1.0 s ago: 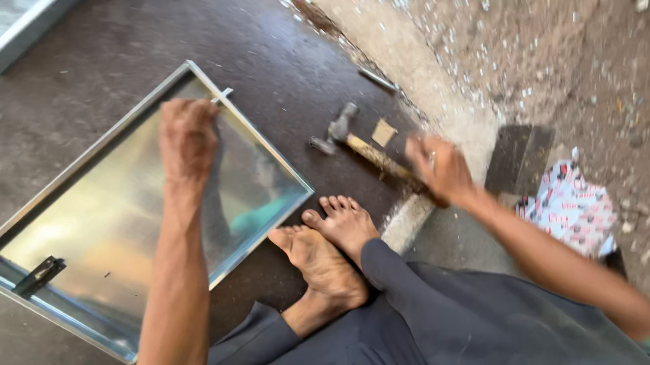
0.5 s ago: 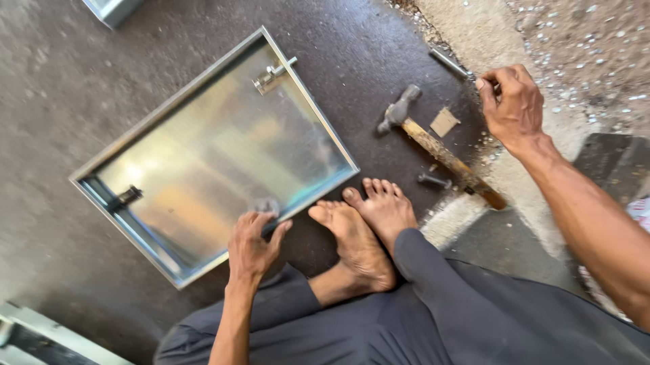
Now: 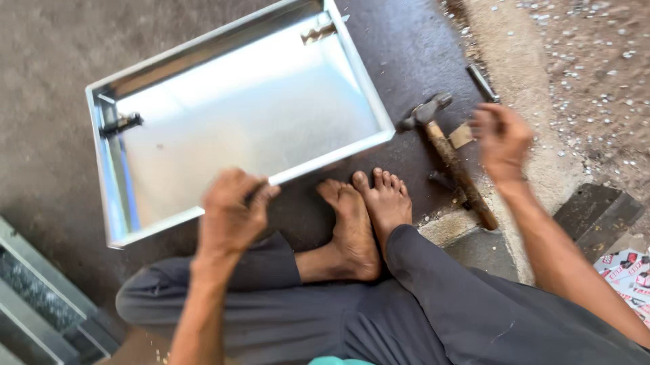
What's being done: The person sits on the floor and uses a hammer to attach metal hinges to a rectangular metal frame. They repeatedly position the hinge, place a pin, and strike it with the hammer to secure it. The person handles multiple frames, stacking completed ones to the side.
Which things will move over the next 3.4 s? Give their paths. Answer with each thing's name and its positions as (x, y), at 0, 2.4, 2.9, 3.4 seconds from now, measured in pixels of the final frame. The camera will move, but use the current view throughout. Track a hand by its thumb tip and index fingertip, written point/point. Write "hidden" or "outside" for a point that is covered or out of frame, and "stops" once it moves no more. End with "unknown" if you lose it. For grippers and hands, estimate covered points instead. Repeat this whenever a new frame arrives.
rectangular shiny metal frame: (239, 122) (222, 100) stops
wooden-handled ball-peen hammer: (452, 162) (373, 64) (364, 73) (528, 90)
right hand: (481, 108)/(480, 106) (390, 116)/(398, 137) (393, 119)/(403, 141) (507, 147)/(482, 163)

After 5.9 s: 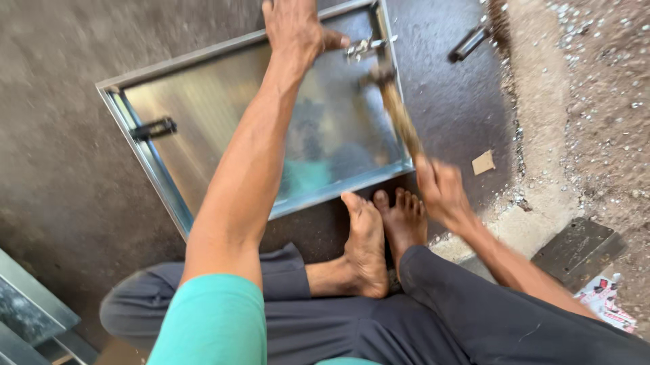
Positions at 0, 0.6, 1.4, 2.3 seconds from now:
rectangular shiny metal frame: (259, 122) (259, 122) (262, 154) (267, 211)
wooden-handled ball-peen hammer: (403, 127) (468, 148) (487, 166) (487, 166)
left hand: (348, 40)/outside (351, 61)/(319, 47) (340, 62)/(310, 65) (311, 236)/(330, 246)
right hand: (428, 165)/(429, 177) (480, 181)/(492, 188) (364, 198)/(363, 186) (372, 231)/(363, 218)

